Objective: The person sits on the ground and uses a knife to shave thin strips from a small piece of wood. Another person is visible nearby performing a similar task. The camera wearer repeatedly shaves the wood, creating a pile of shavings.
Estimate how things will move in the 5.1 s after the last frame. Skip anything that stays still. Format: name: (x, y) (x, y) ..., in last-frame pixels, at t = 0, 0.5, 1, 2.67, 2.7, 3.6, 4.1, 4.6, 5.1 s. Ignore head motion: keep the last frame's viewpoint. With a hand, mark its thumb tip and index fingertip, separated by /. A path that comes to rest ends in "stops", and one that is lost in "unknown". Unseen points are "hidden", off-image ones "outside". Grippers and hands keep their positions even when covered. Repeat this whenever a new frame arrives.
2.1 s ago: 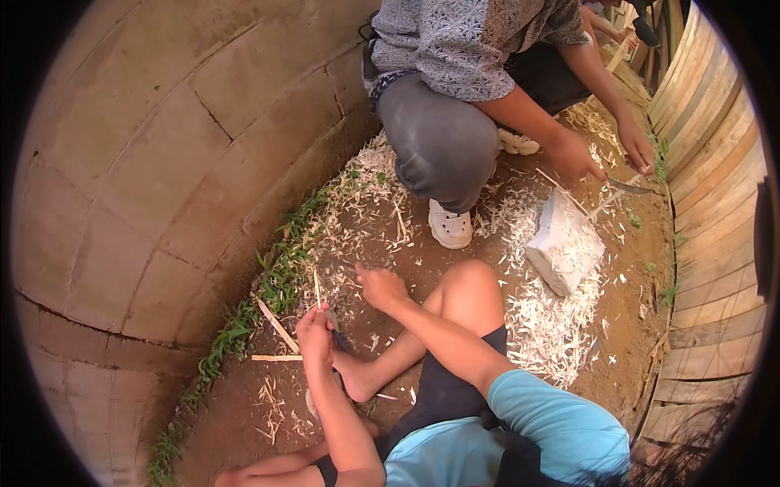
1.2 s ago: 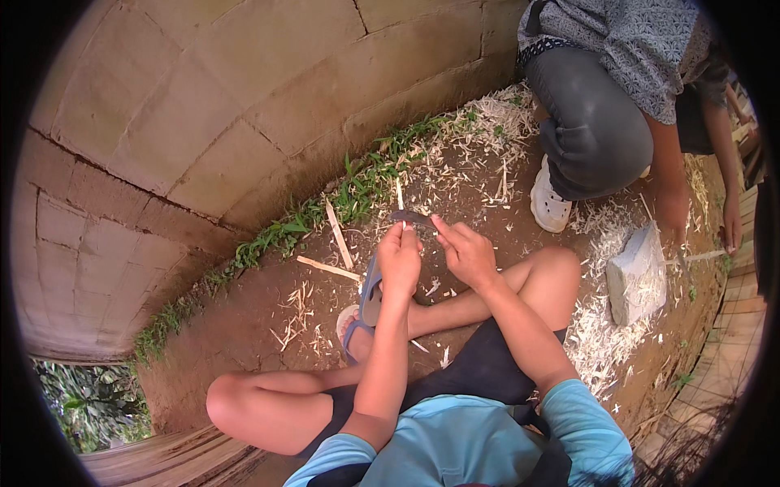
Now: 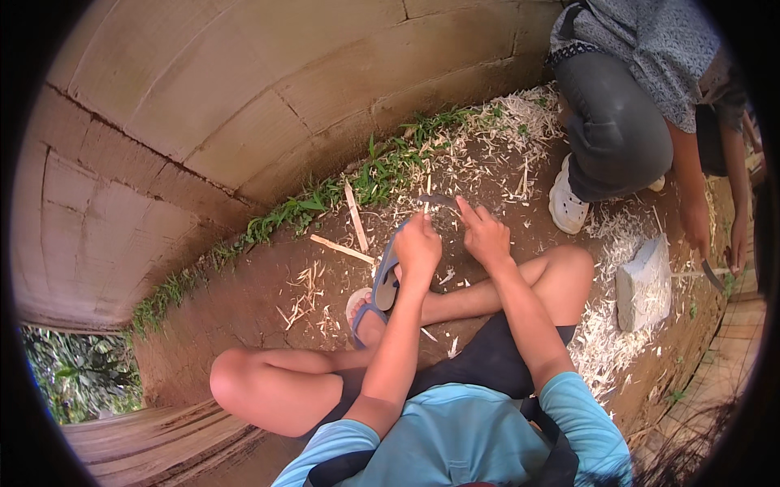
knife with wooden handle: (450, 203) (452, 216) (466, 213) (463, 226) (463, 223) (452, 231) (457, 247) (458, 237) (485, 206)
small thin wooden stick: (428, 198) (431, 207) (434, 226) (437, 233) (438, 232) (437, 243) (415, 221) (441, 235) (442, 234)
left hand: (425, 216)/(424, 214) (429, 222)/(434, 218) (429, 235)/(430, 233) (428, 237)/(429, 235) (428, 237)/(429, 235) (429, 242)/(430, 241) (408, 233)/(409, 225) (437, 241)/(435, 242) (432, 247)/(433, 248)
right hand: (465, 220)/(460, 199) (459, 228)/(457, 218) (472, 234)/(474, 204) (470, 237)/(478, 229) (469, 236)/(478, 229) (461, 248)/(471, 242) (468, 254)/(481, 253) (471, 250)/(481, 246) (472, 239)/(484, 230)

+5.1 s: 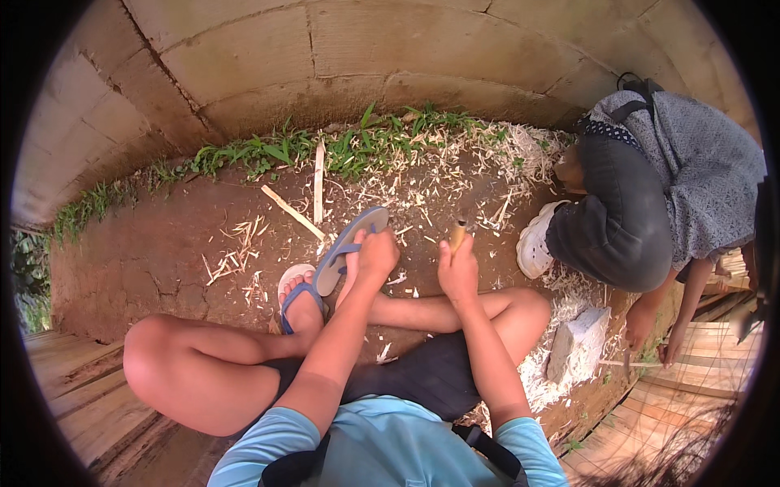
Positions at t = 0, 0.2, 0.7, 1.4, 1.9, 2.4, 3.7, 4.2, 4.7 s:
knife with wooden handle: (462, 222) (412, 238) (415, 241) (412, 237) (429, 229) (424, 243) (432, 237) (422, 224) (418, 219)
right hand: (439, 250)/(451, 244) (424, 267)/(438, 264) (424, 265)/(436, 266) (422, 264)/(432, 264) (438, 250)/(448, 253) (438, 257)/(447, 259) (433, 259)/(446, 261) (425, 253)/(441, 249) (418, 252)/(433, 251)

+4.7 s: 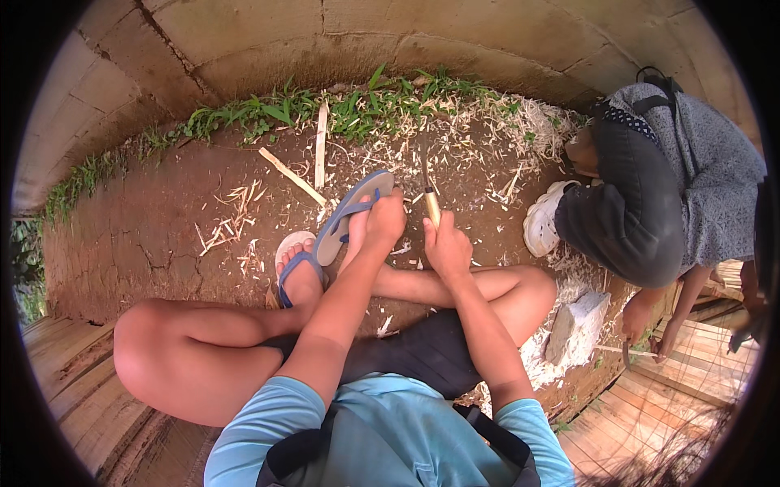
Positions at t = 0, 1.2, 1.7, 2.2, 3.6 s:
knife with wooden handle: (429, 187) (426, 202) (405, 211) (402, 214) (404, 224)
right hand: (427, 222)/(442, 223) (430, 228)/(442, 232) (411, 234)/(421, 233) (401, 239)/(408, 235) (395, 249)/(404, 238)

